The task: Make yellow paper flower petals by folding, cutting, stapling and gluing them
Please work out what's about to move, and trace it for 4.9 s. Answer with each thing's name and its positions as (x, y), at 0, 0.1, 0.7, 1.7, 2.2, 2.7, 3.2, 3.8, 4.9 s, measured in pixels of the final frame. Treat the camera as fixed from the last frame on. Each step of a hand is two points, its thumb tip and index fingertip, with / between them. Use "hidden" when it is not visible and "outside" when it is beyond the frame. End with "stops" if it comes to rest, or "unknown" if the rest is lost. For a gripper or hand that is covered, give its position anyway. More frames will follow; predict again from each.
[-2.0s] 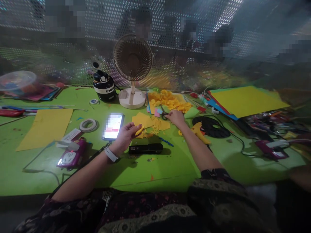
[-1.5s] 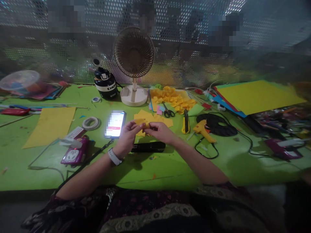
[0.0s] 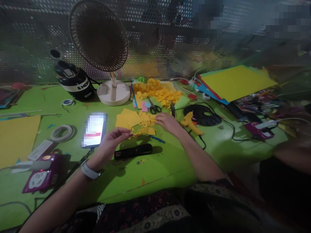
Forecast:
small yellow paper petal: (152, 120) (152, 120) (152, 120) (134, 134) (133, 135) (131, 135) (131, 136) stops
right hand: (155, 121)/(153, 122) (154, 123)/(153, 122) (155, 121)/(153, 119) (136, 139)/(129, 137) (135, 137)/(136, 137) (137, 134)/(138, 135) (136, 135)/(138, 134) (135, 135)/(138, 135) (136, 134)/(143, 140)

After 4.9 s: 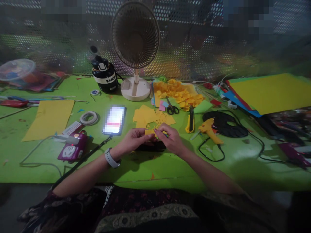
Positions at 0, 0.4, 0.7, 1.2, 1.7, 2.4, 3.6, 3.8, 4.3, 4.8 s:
left hand: (155, 135)/(156, 137) (155, 137)/(155, 140) (154, 136)/(152, 139) (154, 136)/(150, 141) (152, 132)/(148, 136) (149, 125)/(149, 128) (154, 134)/(154, 137) stops
right hand: (154, 130)/(160, 137) (153, 133)/(158, 140) (154, 134)/(157, 141) (155, 139)/(158, 141) (160, 132)/(162, 133) (152, 134)/(156, 140) (155, 132)/(157, 135) stops

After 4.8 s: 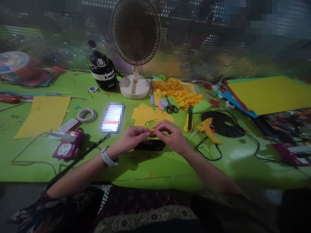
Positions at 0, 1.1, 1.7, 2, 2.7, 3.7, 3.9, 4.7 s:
black-handled scissors: (171, 107) (171, 107) (171, 107) (171, 107) (171, 107) (169, 106) (169, 106) (162, 125)
small yellow paper petal: (152, 133) (158, 137) (159, 139) (154, 140) (152, 136) (143, 124) (143, 123) (146, 126)
left hand: (153, 133)/(155, 135) (156, 137)/(157, 143) (155, 142)/(157, 147) (158, 146)/(158, 150) (157, 141)/(153, 146) (143, 121)/(142, 123) stops
right hand: (154, 131)/(156, 134) (155, 133)/(160, 138) (154, 136)/(160, 140) (153, 140)/(158, 143) (153, 136)/(159, 142) (169, 110)/(173, 109) (169, 110)/(173, 109) (160, 130)/(165, 130)

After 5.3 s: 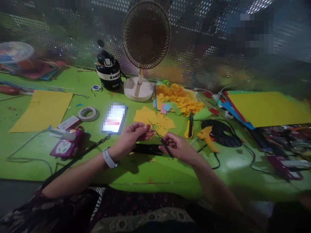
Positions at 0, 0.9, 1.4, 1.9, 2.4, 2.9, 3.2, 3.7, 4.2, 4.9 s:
black-handled scissors: (162, 141) (162, 141) (162, 141) (163, 141) (164, 142) (166, 143) (166, 142) (166, 142) (175, 128) (174, 116)
small yellow paper petal: (151, 130) (151, 131) (152, 132) (152, 132) (153, 133) (153, 133) (152, 132) (150, 130) (147, 126) (146, 126)
left hand: (151, 126)/(147, 127) (152, 127)/(148, 130) (153, 129)/(149, 132) (153, 129)/(149, 131) (153, 132)/(149, 133) (153, 131)/(150, 132) (152, 130)/(149, 132) (151, 129)/(148, 131) (145, 124)/(146, 125) (148, 128)/(146, 125)
right hand: (156, 151)/(164, 146) (156, 149)/(165, 146) (156, 151)/(165, 147) (157, 150)/(167, 147) (158, 151)/(167, 147) (159, 151)/(169, 147) (160, 152)/(169, 148) (160, 150)/(169, 147) (168, 128)/(174, 131) (173, 117)/(175, 119)

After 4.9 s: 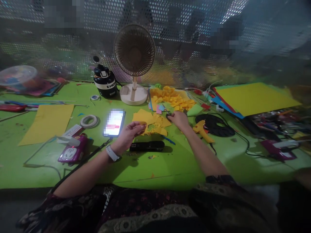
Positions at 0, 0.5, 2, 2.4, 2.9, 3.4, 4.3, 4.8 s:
small yellow paper petal: (161, 131) (161, 131) (150, 128) stops
small yellow paper petal: (143, 125) (144, 125) (146, 127) (147, 128) (148, 130) stops
left hand: (145, 126)/(143, 125) (143, 123)/(142, 124) (146, 125)/(142, 118) (149, 129)/(145, 128) (147, 129)/(146, 130) (148, 132)/(146, 131) stops
right hand: (169, 116)/(171, 118) (161, 132)/(164, 130) (147, 128)/(152, 127) (151, 127)/(154, 127) (150, 130)/(153, 129) (150, 129)/(153, 128) (150, 129)/(154, 128) (151, 129)/(156, 131)

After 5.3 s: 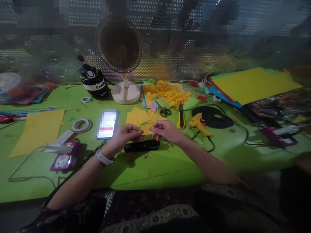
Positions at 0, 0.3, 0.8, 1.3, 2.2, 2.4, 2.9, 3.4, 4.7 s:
black stapler: (142, 146) (142, 146) (142, 146) (147, 146) (138, 141) (140, 141) (145, 142) (141, 142) (140, 140)
small yellow paper petal: (147, 129) (150, 131) (152, 131) (161, 128) (159, 139) (158, 140) (157, 147) (155, 144) (153, 143)
small yellow paper petal: (146, 129) (149, 131) (151, 131) (160, 128) (158, 139) (157, 140) (156, 147) (154, 144) (152, 143)
left hand: (145, 132)/(141, 132) (147, 134)/(142, 134) (147, 134)/(144, 133) (145, 150)/(146, 141) (140, 146)/(137, 139) (141, 146)/(138, 140) (145, 148)/(142, 140) (141, 147)/(139, 141) (140, 145)/(138, 138)
right hand: (147, 132)/(153, 131) (151, 135)/(156, 133) (155, 134)/(160, 133) (165, 130)/(168, 131) (163, 139)/(166, 139) (163, 140)/(165, 140) (161, 146)/(164, 145) (157, 144)/(162, 143) (154, 143)/(157, 143)

